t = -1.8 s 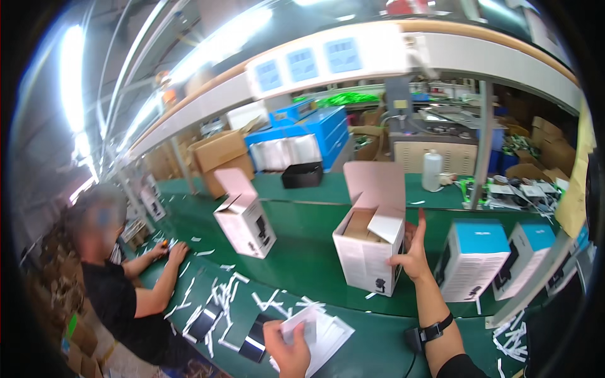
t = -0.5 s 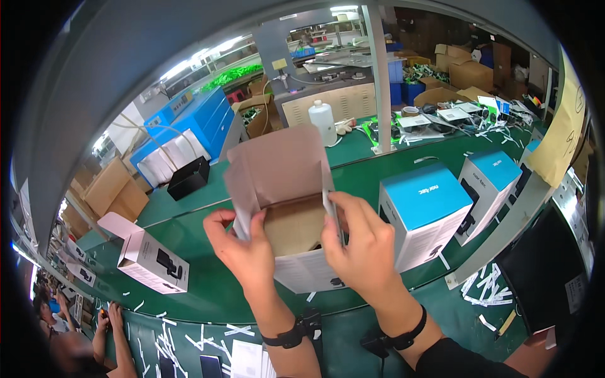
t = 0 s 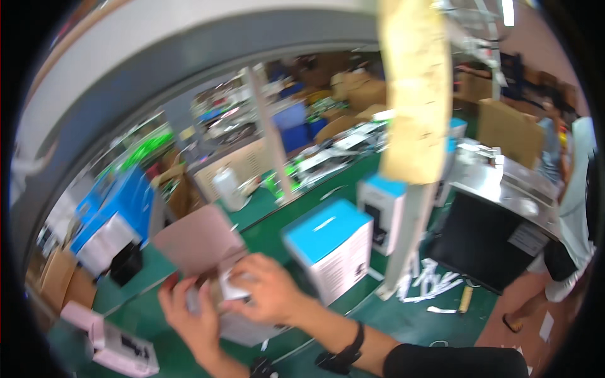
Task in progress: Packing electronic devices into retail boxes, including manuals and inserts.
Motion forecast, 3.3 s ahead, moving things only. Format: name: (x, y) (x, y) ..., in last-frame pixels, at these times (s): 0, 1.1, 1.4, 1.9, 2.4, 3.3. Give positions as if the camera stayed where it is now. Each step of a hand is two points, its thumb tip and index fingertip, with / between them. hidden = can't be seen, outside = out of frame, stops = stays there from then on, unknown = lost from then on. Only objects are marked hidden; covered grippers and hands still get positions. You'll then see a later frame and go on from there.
white retail box with teal lid: (232, 301) (251, 293) (254, 293) (263, 291) (264, 282) (274, 281)
left hand: (198, 289)/(191, 281) (205, 282)/(188, 270) (230, 297)/(201, 271) (225, 286)/(215, 278) (268, 297)/(255, 290) (247, 292)/(236, 279)
right hand: (231, 298)/(234, 282) (246, 290)/(246, 264) (254, 293)/(252, 267) (253, 284)/(255, 266) (276, 300)/(279, 276) (284, 265)/(284, 246)

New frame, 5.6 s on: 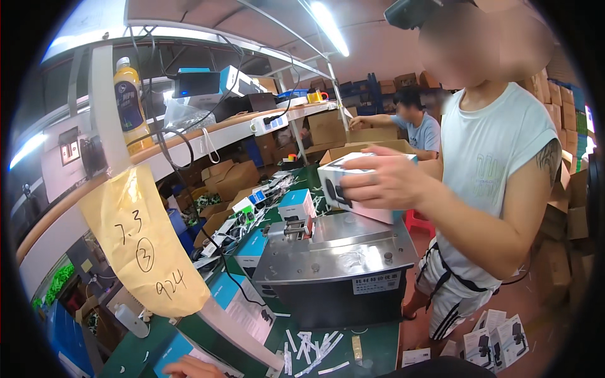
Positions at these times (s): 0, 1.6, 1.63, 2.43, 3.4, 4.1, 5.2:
right hand: outside outside outside outside outside outside outside/(163, 370)

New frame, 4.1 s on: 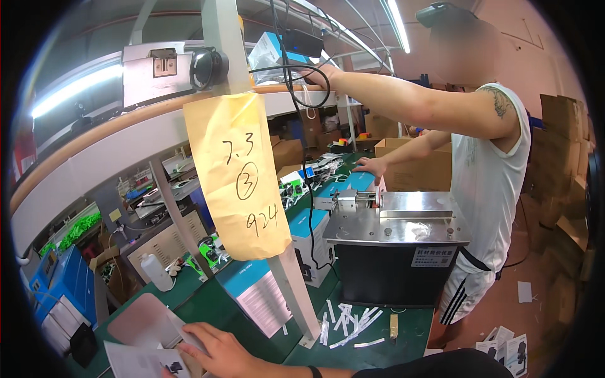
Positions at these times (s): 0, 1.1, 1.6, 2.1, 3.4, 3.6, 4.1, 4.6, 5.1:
white retail box with teal lid: (172, 344) (196, 357) (214, 355) (205, 337) (218, 324) (216, 319) (219, 318) (219, 320) (232, 304)
left hand: (163, 368)/(140, 370) (175, 357)/(127, 350) (176, 365)/(158, 346) (182, 348)/(150, 331) (207, 353)/(196, 349) (190, 348)/(181, 341) (188, 344)/(184, 335) (201, 349)/(194, 338) (236, 344)/(218, 338)
right hand: (184, 346)/(186, 328) (207, 325)/(209, 312) (211, 347)/(208, 334) (216, 325)/(206, 292) (220, 340)/(222, 331) (219, 330)/(221, 322) (218, 323)/(223, 321) (226, 327)/(227, 322) (242, 331)/(242, 327)

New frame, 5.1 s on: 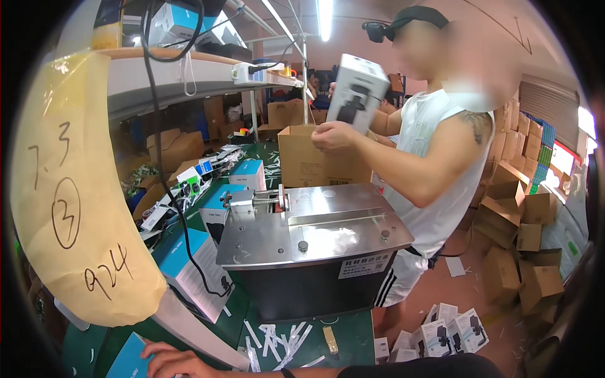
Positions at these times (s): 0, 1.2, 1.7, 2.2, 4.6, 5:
white retail box with teal lid: (137, 362) (142, 354) (168, 359) stops
left hand: outside (143, 373)/(134, 375) outside outside unknown
right hand: outside (151, 365)/(147, 359) outside outside outside outside

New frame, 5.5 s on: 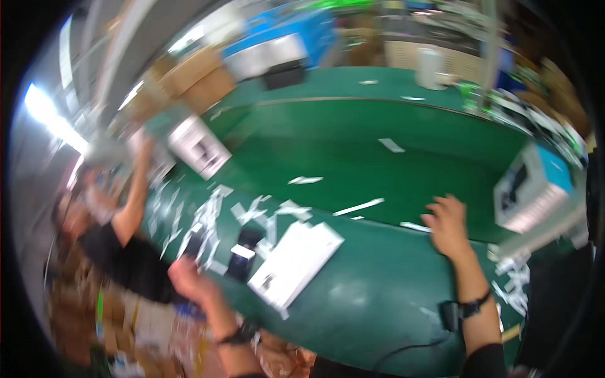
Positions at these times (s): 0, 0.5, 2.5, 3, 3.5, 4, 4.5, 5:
left hand: (182, 262)/(182, 259) outside (539, 246)/(537, 247) (555, 221)/(553, 223) (555, 215)/(553, 218) (549, 200)/(547, 203) (554, 219)/(553, 220) (550, 339)/(550, 340)
right hand: (426, 219)/(431, 209) (401, 215)/(411, 205) (455, 217)/(463, 205) (401, 214)/(410, 196) stops

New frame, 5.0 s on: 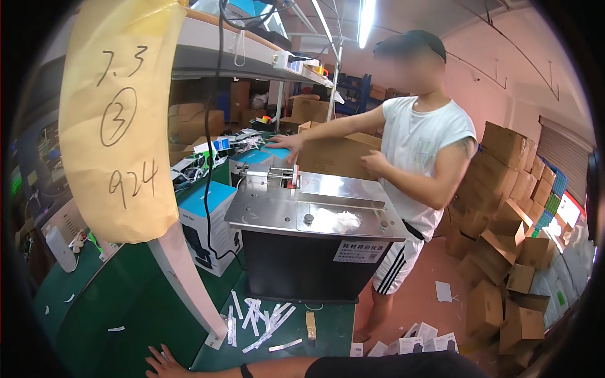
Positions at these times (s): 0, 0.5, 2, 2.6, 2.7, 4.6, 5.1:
right hand: outside/(151, 374) outside/(151, 373) outside/(149, 367) outside/(150, 365) outside/(150, 367) (166, 376)/(154, 360) (170, 375)/(156, 360)

